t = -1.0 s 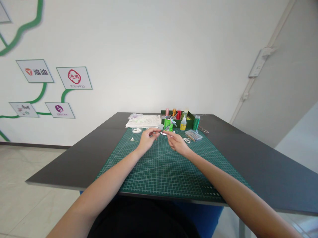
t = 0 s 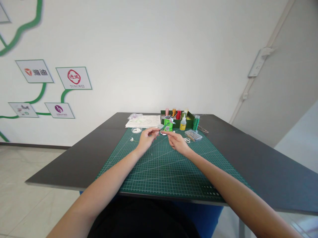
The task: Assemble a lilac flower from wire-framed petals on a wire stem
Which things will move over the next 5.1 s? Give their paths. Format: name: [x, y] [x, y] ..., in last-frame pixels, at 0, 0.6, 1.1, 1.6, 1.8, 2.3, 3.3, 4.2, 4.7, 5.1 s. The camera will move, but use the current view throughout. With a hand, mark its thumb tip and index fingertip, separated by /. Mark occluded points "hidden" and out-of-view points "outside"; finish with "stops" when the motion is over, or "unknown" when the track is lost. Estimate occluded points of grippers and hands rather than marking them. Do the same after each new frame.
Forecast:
green wire stem with lilac petals: [164, 128] [163, 128] [162, 129] [163, 132] [163, 133] [165, 137] [170, 143] [172, 146] stops
left hand: [160, 132]/[160, 130] [158, 132]/[159, 130] [156, 134]/[159, 131] [157, 134]/[161, 133] [157, 136]/[162, 135] [158, 138]/[163, 138] [162, 142]/[166, 142] [164, 144]/[168, 145] stops
right hand: [167, 136]/[161, 133] [166, 137]/[160, 136] [167, 137]/[160, 139] [166, 139]/[160, 141] [166, 137]/[160, 139] [169, 135]/[162, 136] [173, 131]/[166, 132] stops

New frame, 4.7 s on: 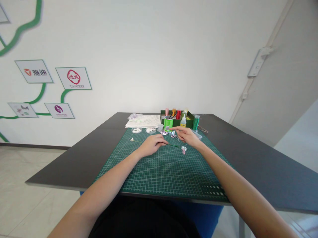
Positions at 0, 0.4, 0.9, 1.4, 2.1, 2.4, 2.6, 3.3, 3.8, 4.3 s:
green wire stem with lilac petals: [174, 145] [174, 145] [174, 146] [175, 144] [175, 142] [175, 143] [175, 143] [174, 140] [172, 137] [170, 133]
left hand: [166, 144]/[169, 145] [166, 143]/[169, 144] [165, 144]/[169, 145] [165, 142]/[169, 143] [166, 141]/[169, 142] [166, 142]/[170, 142] [166, 141]/[170, 141] [165, 140]/[168, 140] [164, 137]/[167, 137] [162, 136]/[165, 135]
right hand: [175, 130]/[170, 131] [175, 131]/[169, 131] [175, 131]/[170, 131] [175, 131]/[170, 131] [174, 132]/[169, 133] [173, 133]/[169, 134] stops

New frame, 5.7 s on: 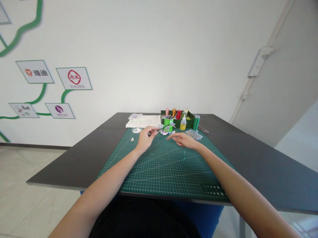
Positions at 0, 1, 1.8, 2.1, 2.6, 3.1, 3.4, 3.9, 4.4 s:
green wire stem with lilac petals: [163, 128] [157, 125] [157, 126] [157, 128] [159, 131] [163, 136] [166, 140] [168, 143] [170, 145]
left hand: [158, 132]/[159, 130] [154, 130]/[155, 127] [152, 131]/[154, 128] [152, 132]/[154, 130] [154, 135]/[157, 133] [157, 138]/[161, 137] [159, 141]/[163, 140] [160, 142]/[164, 143] [163, 144]/[166, 145]
right hand: [172, 138]/[167, 140] [172, 138]/[167, 140] [171, 140]/[167, 143] [171, 140]/[166, 143] [171, 140]/[165, 143] [173, 140]/[166, 141] [174, 138]/[166, 139] [175, 138]/[166, 135] [176, 136]/[167, 133]

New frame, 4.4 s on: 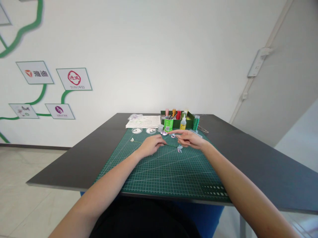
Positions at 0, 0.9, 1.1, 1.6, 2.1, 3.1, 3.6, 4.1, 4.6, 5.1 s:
green wire stem with lilac petals: [170, 145] [173, 149] [174, 149] [175, 148] [176, 148] [176, 148] [175, 147] [172, 137] [166, 128] [154, 121]
left hand: [163, 144]/[167, 145] [166, 147]/[169, 148] [166, 147]/[169, 148] [167, 146]/[170, 146] [167, 147]/[171, 145] [168, 146]/[171, 147] [168, 145]/[170, 145] [164, 139]/[165, 138] [161, 134]/[160, 131] [154, 129]/[153, 125]
right hand: [176, 136]/[168, 133] [179, 137]/[170, 134] [179, 137]/[170, 134] [178, 139]/[170, 136] [177, 140]/[169, 137] [177, 140]/[169, 138] [178, 137]/[172, 138] [179, 135]/[176, 136] [179, 139]/[173, 140] [181, 133]/[175, 133]

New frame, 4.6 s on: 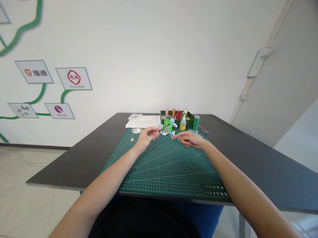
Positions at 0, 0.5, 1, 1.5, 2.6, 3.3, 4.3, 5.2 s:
green wire stem with lilac petals: [165, 128] [154, 120] [152, 120] [150, 119] [168, 127] stops
left hand: [160, 134]/[160, 131] [153, 129]/[152, 125] [151, 128]/[150, 124] [150, 127]/[148, 123] [163, 134]/[163, 131] stops
right hand: [179, 139]/[173, 139] [180, 133]/[175, 132] [187, 125]/[184, 124] unknown

